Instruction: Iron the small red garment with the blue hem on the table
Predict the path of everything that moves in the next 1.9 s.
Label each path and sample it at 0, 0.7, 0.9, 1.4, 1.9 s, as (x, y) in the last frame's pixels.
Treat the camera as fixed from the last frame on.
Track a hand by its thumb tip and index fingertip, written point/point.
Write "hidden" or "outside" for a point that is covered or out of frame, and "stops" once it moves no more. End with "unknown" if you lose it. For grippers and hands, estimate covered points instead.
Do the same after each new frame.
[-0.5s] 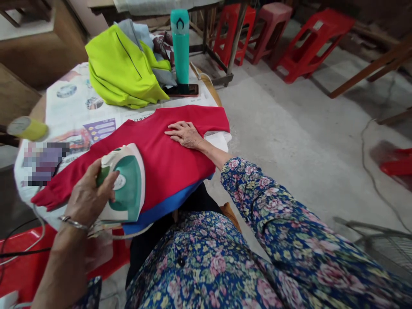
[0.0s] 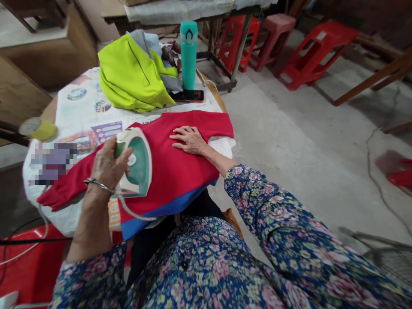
green and white iron: (133, 162) (147, 141) (128, 150) (144, 178) (125, 159)
left hand: (133, 150)/(131, 144) (145, 127)/(142, 120) (122, 136)/(118, 132) (144, 166)/(138, 157) (132, 143)/(125, 139)

